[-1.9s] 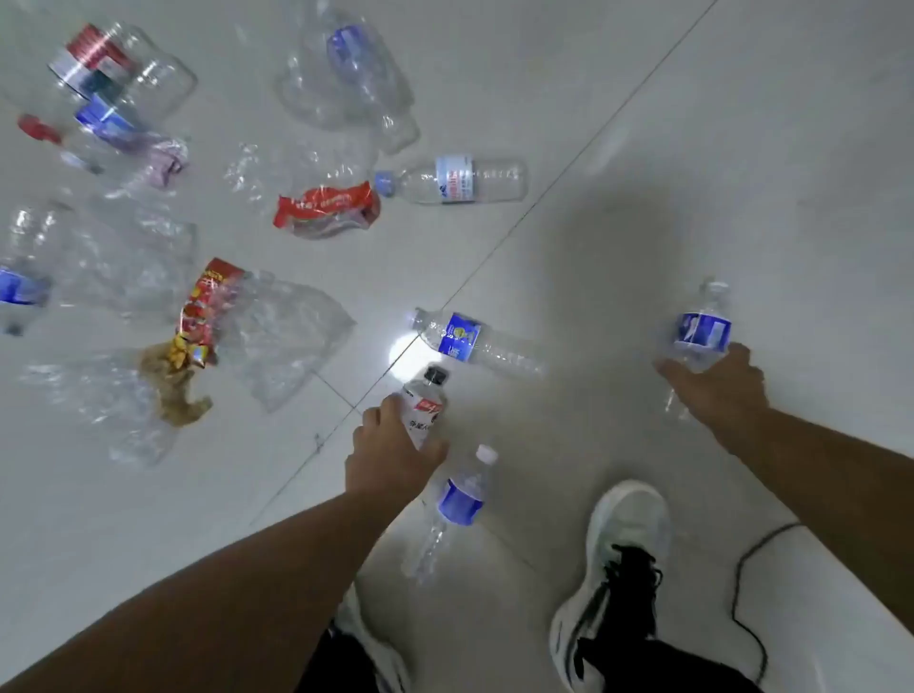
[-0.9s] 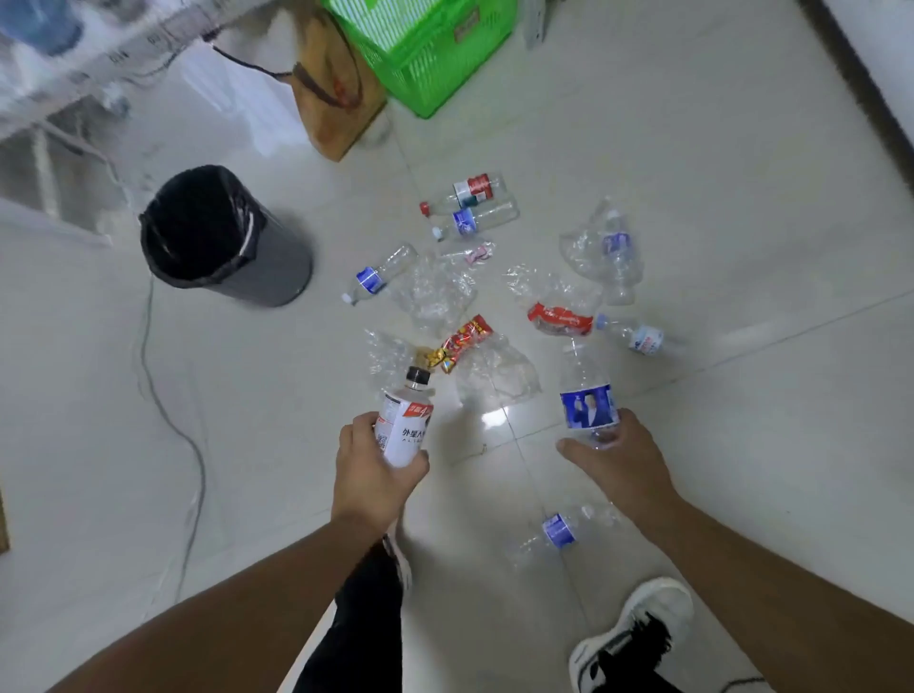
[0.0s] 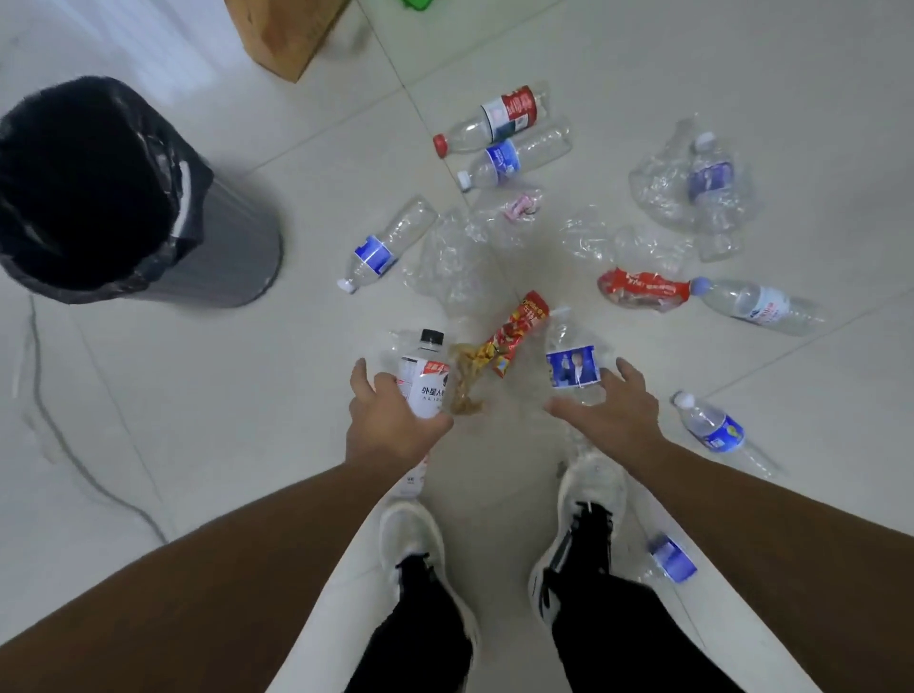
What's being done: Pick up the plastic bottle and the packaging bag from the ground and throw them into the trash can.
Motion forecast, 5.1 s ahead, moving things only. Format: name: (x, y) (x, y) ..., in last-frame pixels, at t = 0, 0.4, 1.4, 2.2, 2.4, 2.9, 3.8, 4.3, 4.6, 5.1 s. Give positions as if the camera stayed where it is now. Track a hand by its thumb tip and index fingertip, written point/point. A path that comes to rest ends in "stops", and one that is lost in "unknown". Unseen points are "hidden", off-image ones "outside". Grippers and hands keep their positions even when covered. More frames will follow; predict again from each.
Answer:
white-label bottle with black cap: (423, 391) (430, 372) (483, 222) (474, 259) (440, 235) (103, 225) outside outside outside (33, 160)
blue portrait-label bottle: (573, 369) (555, 374) (651, 254) (608, 281) (631, 253) (520, 101) outside outside hidden hidden
clear bag with yellowish scraps: (457, 377) (463, 382) (506, 261) (495, 282) (479, 257) (257, 248) outside outside outside (37, 191)
clear plastic bag: (531, 389) (542, 386) (614, 303) (600, 251) (625, 223) (502, 43) outside outside (3, 141) hidden
crumpled clear plastic bag: (460, 264) (460, 264) (460, 264) (469, 255) (472, 236) (153, 261) outside outside outside (78, 199)
red and clear wrapper: (644, 287) (644, 287) (644, 287) hidden hidden hidden hidden hidden (82, 223) hidden
left hand: (454, 411)/(394, 387) (455, 389)/(411, 372) (516, 258)/(479, 227) (503, 295)/(466, 260) (494, 270)/(435, 246) (214, 261)/(128, 234) outside outside outside (27, 180)/(13, 187)
right hand: (545, 399)/(577, 380) (551, 403)/(572, 385) (629, 293)/(658, 282) (606, 307)/(626, 298) (627, 293)/(655, 273) (524, 201)/(562, 175) outside outside/(43, 135) outside/(64, 161) (104, 183)/(140, 188)

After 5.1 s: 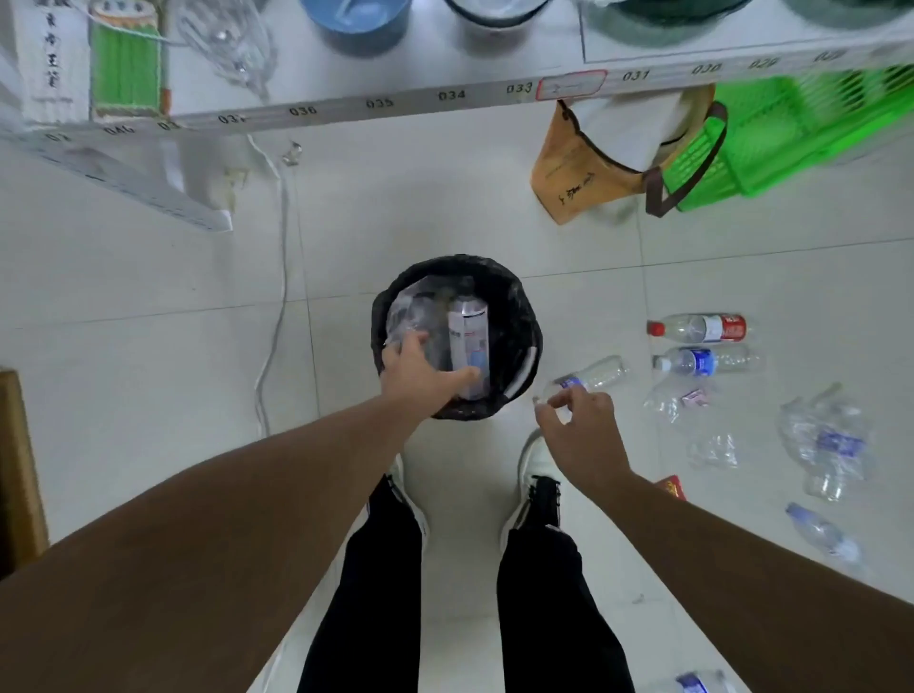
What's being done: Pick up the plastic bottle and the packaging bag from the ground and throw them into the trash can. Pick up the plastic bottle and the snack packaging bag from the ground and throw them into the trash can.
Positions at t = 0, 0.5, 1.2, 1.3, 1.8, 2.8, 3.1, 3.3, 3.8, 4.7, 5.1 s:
clear bag with yellowish scraps: (417, 317) (436, 319) (436, 319) (436, 319) (436, 319) hidden hidden hidden hidden hidden hidden
crumpled clear plastic bag: (414, 306) (481, 333) stops
red and yellow snack packet: (671, 487) (671, 487) (671, 487) (671, 487) (671, 487) (674, 503) (758, 549) (831, 565) (737, 460) (812, 435) (795, 478)
clear bottle with blue label: (586, 380) (586, 380) (586, 380) (586, 380) (586, 380) (609, 397) (685, 435) (744, 447) (696, 416) (734, 416) (722, 428)
clear wrapper with pink patch: (687, 400) (687, 400) (687, 400) (687, 400) (687, 400) (687, 400) (687, 400) (687, 400) (689, 391) (728, 406) (711, 417)
rounded clear plastic bag: (817, 429) (817, 429) (817, 429) (817, 429) (817, 429) (817, 429) (817, 429) (817, 429) (817, 429) (827, 435) (832, 499)
left hand: (478, 372)/(430, 336) (492, 396)/(464, 342) (669, 519)/(678, 432) (678, 541)/(689, 456) (726, 577)/(722, 489) (609, 426)/(605, 393) (690, 465)/(693, 429) (752, 482)/(751, 439) (697, 443)/(695, 411) (739, 438)/(745, 403) (734, 455)/(728, 419)
right hand: (541, 408)/(551, 407) (609, 416)/(623, 409) (745, 622)/(759, 612) (758, 650)/(772, 637) outside (657, 502)/(664, 513) (738, 552)/(751, 564) (810, 566)/(826, 577) (722, 474)/(752, 450) (799, 445)/(837, 433) (789, 491)/(800, 496)

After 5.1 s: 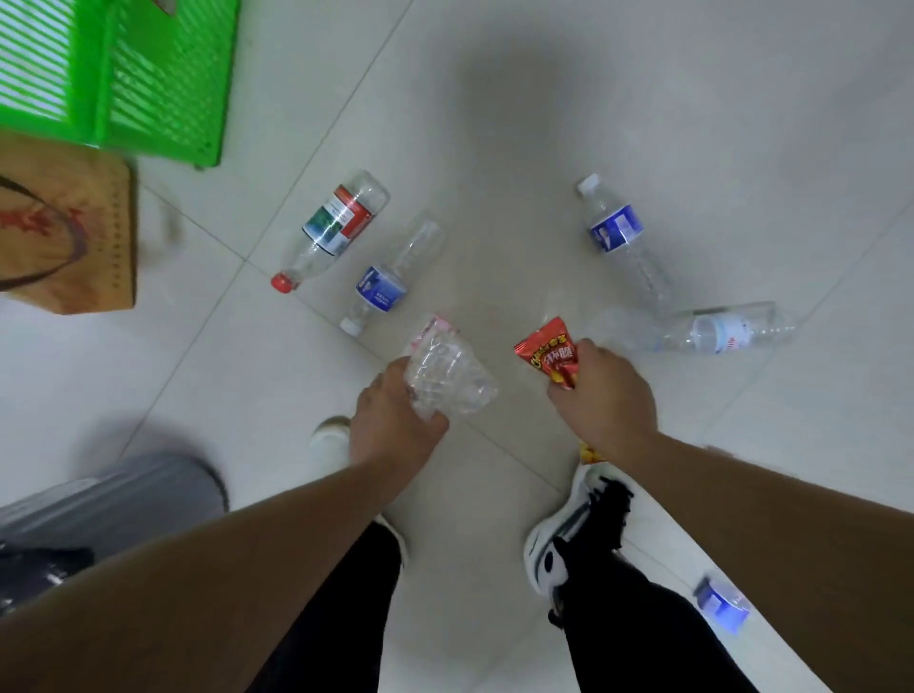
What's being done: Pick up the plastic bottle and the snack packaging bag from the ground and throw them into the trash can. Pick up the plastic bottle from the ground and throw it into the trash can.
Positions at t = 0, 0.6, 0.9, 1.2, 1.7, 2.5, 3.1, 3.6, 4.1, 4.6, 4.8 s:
red and yellow snack packet: (554, 356) (530, 330) (361, 489) outside outside outside hidden hidden hidden hidden hidden
clear bottle with blue label: (436, 374) (302, 364) (194, 490) outside outside (29, 643) (43, 611) stops
clear wrapper with pink patch: (444, 351) (322, 318) (208, 422) (26, 653) outside outside outside stops
rounded clear plastic bag: (617, 337) (564, 238) (328, 414) (114, 573) outside outside stops
left hand: (445, 414)/(418, 369) (316, 469)/(231, 386) (176, 650)/(84, 570) outside outside outside outside outside (264, 533)/(187, 412) (271, 331)/(222, 247) (300, 265)/(255, 206)
right hand: (552, 383)/(572, 374) (534, 405)/(572, 361) (361, 599)/(412, 530) outside outside outside outside/(50, 560) outside/(295, 593) (659, 643)/(695, 512) (626, 437)/(683, 388) (576, 326)/(631, 289)

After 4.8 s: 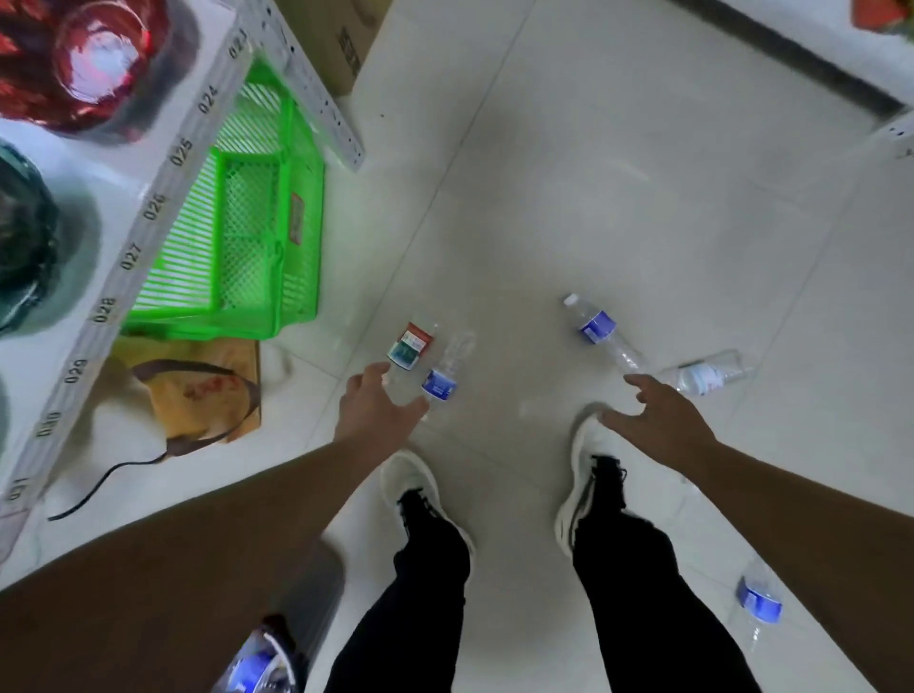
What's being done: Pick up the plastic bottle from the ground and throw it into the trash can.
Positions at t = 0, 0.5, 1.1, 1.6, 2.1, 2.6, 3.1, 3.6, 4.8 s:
red-label bottle with red cap: (408, 347) (416, 347) (352, 318) (291, 542) outside outside outside stops
clear bottle with dark blue label: (604, 333) (580, 338) (523, 274) (458, 428) outside (226, 683) (243, 659) stops
left hand: (428, 402)/(389, 367) (430, 371)/(404, 348) (377, 356)/(329, 329) (329, 595)/(271, 573) outside outside outside outside (577, 556)/(511, 478)
right hand: (594, 414)/(623, 381) (570, 360)/(589, 334) (505, 313)/(531, 270) (430, 521)/(454, 443) outside outside outside/(210, 605) outside/(289, 628) (823, 682)/(832, 609)

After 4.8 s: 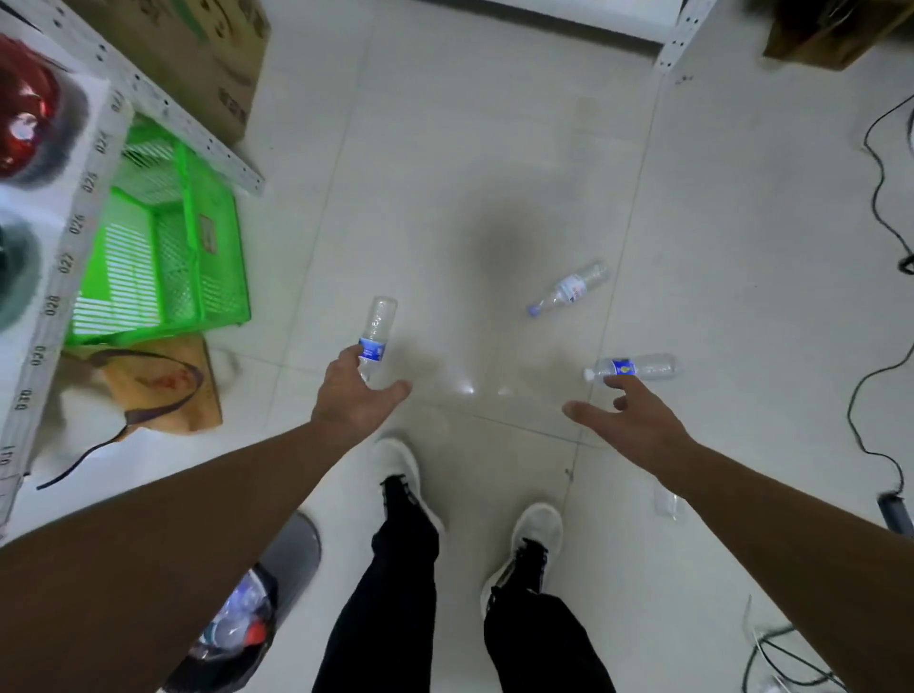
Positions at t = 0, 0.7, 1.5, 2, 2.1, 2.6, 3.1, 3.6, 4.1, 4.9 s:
clear bottle with blue label: (374, 339) (374, 339) (400, 265) (384, 263) (384, 284) (235, 519) outside (157, 665) outside outside
pale-label bottle with blue cap: (570, 289) (570, 289) (517, 244) (553, 268) (563, 290) (405, 457) (219, 558) (164, 610) (193, 616) (193, 616)
left hand: (408, 379)/(361, 345) (388, 319)/(356, 298) (416, 283)/(386, 264) (413, 281)/(369, 264) (413, 302)/(370, 283) (266, 537)/(213, 527) outside (158, 667)/(139, 682) outside (517, 691)/(483, 607)
right hand: (565, 400)/(598, 372) (532, 318)/(543, 278) (495, 249)/(498, 232) (492, 221)/(505, 198) (499, 241)/(520, 225) (297, 412)/(315, 406) (104, 590)/(145, 562) (135, 653)/(136, 632) (224, 627)/(238, 584) outside/(688, 665)

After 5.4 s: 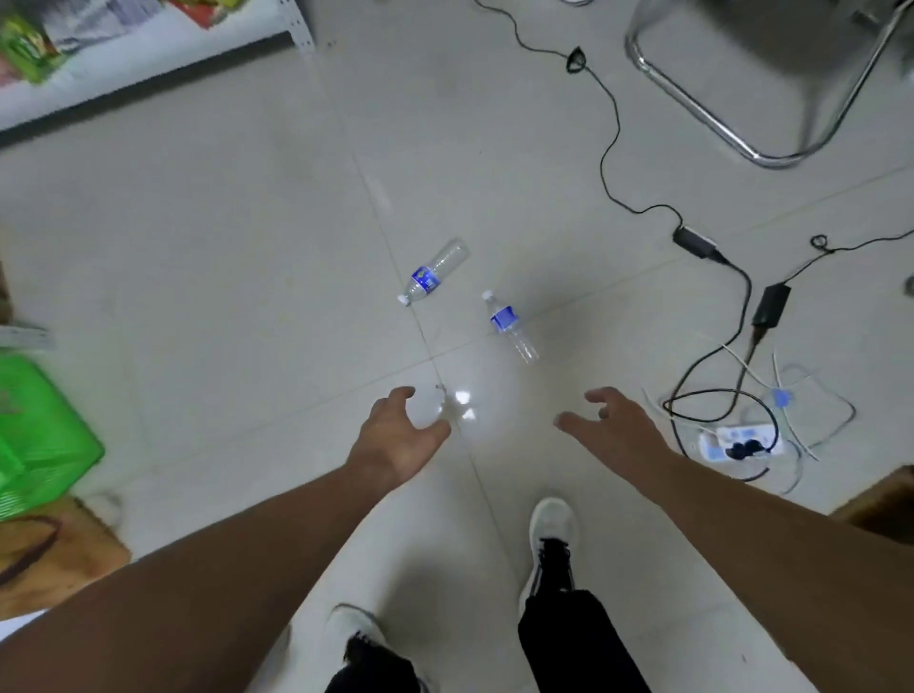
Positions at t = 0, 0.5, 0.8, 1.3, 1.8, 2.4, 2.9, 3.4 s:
bottle with blue and yellow label: (433, 273) (433, 273) (435, 272) (411, 253) (309, 230) (186, 586) outside outside
blue-label bottle with white cap: (508, 324) (508, 324) (506, 323) (513, 264) (432, 163) (251, 441) outside (137, 692)
left hand: (445, 417)/(411, 385) (433, 312)/(419, 285) (438, 283)/(421, 250) (412, 267)/(393, 243) (316, 245)/(264, 216) (187, 635)/(142, 632) outside outside
right hand: (556, 418)/(581, 396) (496, 327)/(529, 307) (491, 333)/(517, 320) (496, 276)/(518, 263) (419, 182)/(443, 156) (216, 529)/(244, 467) outside outside

